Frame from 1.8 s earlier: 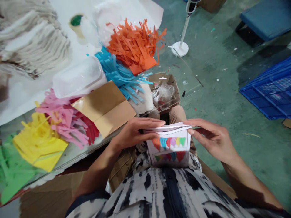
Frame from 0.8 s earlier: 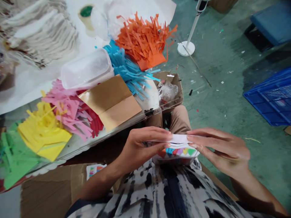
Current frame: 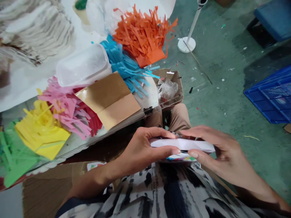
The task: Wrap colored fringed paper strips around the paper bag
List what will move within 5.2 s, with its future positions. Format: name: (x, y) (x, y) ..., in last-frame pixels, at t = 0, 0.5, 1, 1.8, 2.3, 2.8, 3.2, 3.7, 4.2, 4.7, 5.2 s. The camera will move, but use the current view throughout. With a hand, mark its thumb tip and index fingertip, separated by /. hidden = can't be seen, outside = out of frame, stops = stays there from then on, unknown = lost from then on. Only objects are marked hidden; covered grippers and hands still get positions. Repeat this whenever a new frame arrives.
clear packet with colorful tassel picture card: (181, 151) (179, 152) (177, 153) (180, 156) (179, 154) (177, 153) (175, 153) (173, 152) (173, 153) (174, 154) (178, 156)
left hand: (181, 153)/(178, 142) (179, 156)/(177, 138) (170, 154)/(174, 140) (172, 149)/(176, 147) (171, 146)/(170, 144) (167, 148)/(165, 142) (164, 142)/(163, 144) (168, 144)/(167, 138) (168, 143)/(167, 142) (170, 146)/(167, 145) (171, 145)/(168, 147)
right hand: (190, 155)/(185, 137) (186, 146)/(182, 142) (189, 149)/(185, 137) (187, 152)/(180, 135) (186, 149)/(180, 136) (185, 147)/(182, 136) (186, 145)/(183, 136) (186, 144)/(182, 135) (188, 142)/(185, 140) (181, 141)/(182, 139) (181, 141)/(195, 144)

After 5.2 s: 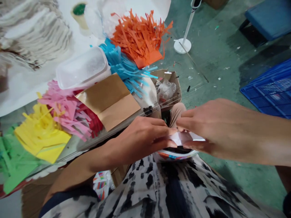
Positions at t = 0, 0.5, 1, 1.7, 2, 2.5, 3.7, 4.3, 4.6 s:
clear packet with colorful tassel picture card: (178, 150) (177, 149) (179, 150) (177, 149) (184, 147) (182, 144) (172, 137) (172, 136) (175, 132)
left hand: (171, 141)/(169, 143) (169, 137)/(170, 140) (168, 153)/(182, 140) (162, 146)/(176, 138) (180, 150)/(177, 127) (175, 156)/(176, 122) (155, 131)/(157, 120) (165, 131)/(167, 126) (168, 138)/(158, 103)

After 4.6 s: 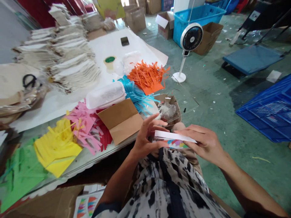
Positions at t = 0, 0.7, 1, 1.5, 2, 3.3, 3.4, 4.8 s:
clear packet with colorful tassel picture card: (175, 142) (173, 150) (173, 151) (175, 152) (177, 155) (170, 146) (164, 149) (99, 166)
left hand: (169, 147)/(162, 119) (169, 141)/(165, 123) (170, 141)/(167, 130) (170, 139)/(167, 138) (171, 144)/(174, 142) (161, 153)/(153, 153) (155, 158)/(148, 156) (95, 146)/(96, 139)
right hand: (184, 139)/(174, 133) (180, 131)/(173, 126) (179, 130)/(173, 126) (179, 134)/(171, 133) (182, 145)/(176, 144) (175, 147)/(167, 135) (169, 151)/(161, 140) (111, 112)/(109, 109)

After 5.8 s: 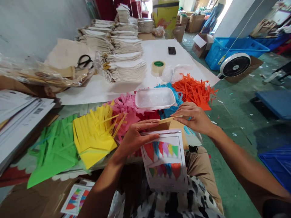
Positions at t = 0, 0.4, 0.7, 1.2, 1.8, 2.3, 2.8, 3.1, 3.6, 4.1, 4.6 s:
clear packet with colorful tassel picture card: (164, 160) (175, 161) (180, 163) (183, 161) (187, 161) (188, 160) (190, 158) (193, 156) (216, 170) (235, 182) (242, 195)
folded gold and tan paper sheet: (170, 126) (183, 128) (189, 128) (190, 125) (192, 128) (191, 129) (191, 127) (193, 127) (199, 141) (203, 144) (202, 141)
left hand: (160, 136)/(160, 123) (172, 137)/(173, 121) (176, 134)/(176, 120) (175, 131)/(174, 118) (183, 132)/(182, 120) (184, 133)/(183, 120) (189, 131)/(187, 123) (189, 132)/(188, 123) (203, 157)/(218, 149) (223, 163)/(236, 150) (234, 162)/(238, 145)
right hand: (175, 120)/(171, 118) (190, 118)/(188, 119) (196, 117)/(196, 119) (204, 116)/(201, 115) (202, 119)/(197, 116) (208, 121)/(205, 119) (207, 124)/(204, 121) (215, 125)/(213, 123) (253, 144)/(257, 142) (265, 153)/(262, 148) (264, 152)/(255, 147)

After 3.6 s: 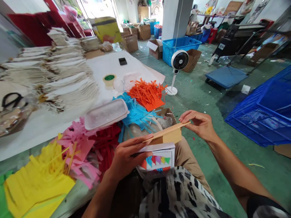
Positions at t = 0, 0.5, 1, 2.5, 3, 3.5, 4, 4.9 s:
clear packet with colorful tassel picture card: (157, 162) (171, 164) (177, 173) (156, 153) (174, 169) (197, 198) (199, 206) (200, 200)
folded gold and tan paper sheet: (166, 135) (173, 136) (173, 134) (156, 125) stops
left hand: (151, 154)/(153, 143) (164, 151)/(167, 137) (171, 147)/(171, 132) (151, 129)/(146, 119) (166, 137)/(165, 134) (185, 161)/(186, 157) (188, 177)/(191, 165) (190, 173)/(193, 163)
right hand: (182, 125)/(183, 123) (189, 129)/(185, 126) (187, 129)/(183, 127) (178, 114)/(178, 114) (188, 128)/(188, 124) (193, 162)/(195, 146) (199, 171)/(206, 155) (202, 175)/(202, 175)

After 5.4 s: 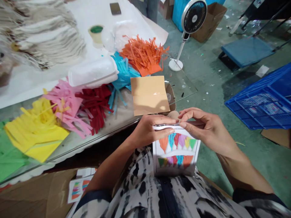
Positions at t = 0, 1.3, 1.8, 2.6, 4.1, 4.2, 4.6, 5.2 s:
clear packet with colorful tassel picture card: (176, 150) (181, 151) (196, 135) hidden hidden hidden hidden hidden
translucent plastic container: (93, 72) (93, 72) (93, 72) (93, 72) (93, 72) (93, 72) (89, 73) (98, 68)
left hand: (175, 132)/(179, 124) (177, 143)/(181, 120) (181, 126)/(181, 115) (231, 160)/(234, 162) outside outside outside/(11, 110) (77, 92)/(75, 87)
right hand: (180, 125)/(181, 126) (192, 138)/(187, 118) (217, 137)/(212, 123) unknown

